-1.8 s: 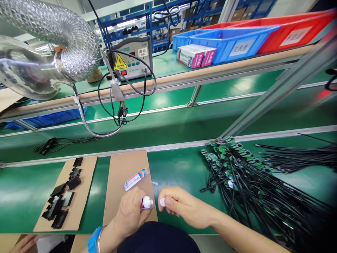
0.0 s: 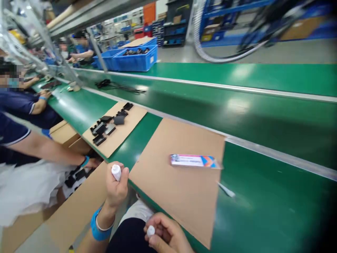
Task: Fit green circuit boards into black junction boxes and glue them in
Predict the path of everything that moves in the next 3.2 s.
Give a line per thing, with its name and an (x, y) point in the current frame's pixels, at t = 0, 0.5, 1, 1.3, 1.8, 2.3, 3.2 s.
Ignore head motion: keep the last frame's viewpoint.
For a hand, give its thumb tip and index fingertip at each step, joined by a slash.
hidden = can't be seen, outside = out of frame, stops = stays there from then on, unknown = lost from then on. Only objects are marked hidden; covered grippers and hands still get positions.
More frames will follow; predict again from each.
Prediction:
white glue tube: (116, 172) (79, 212) (96, 200) (128, 209) outside outside outside
pointed translucent glue nozzle: (227, 190) (227, 190) (227, 190) (220, 187) (226, 248) outside outside
left hand: (126, 170)/(122, 168) (86, 207)/(85, 206) (99, 199)/(101, 198) (134, 214)/(135, 210) outside outside outside

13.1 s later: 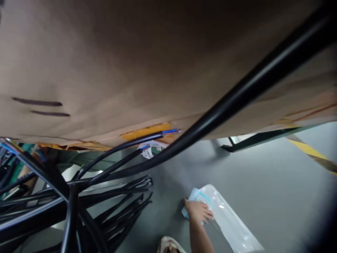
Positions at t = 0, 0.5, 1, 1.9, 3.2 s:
plastic pack of face masks: (219, 214) outside hidden hidden hidden

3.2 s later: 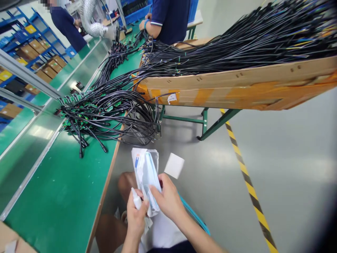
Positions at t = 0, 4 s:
plastic pack of face masks: (147, 179) (138, 200)
left hand: (148, 200)/(144, 199) (124, 199)/(128, 193)
right hand: (153, 186)/(154, 184) outside

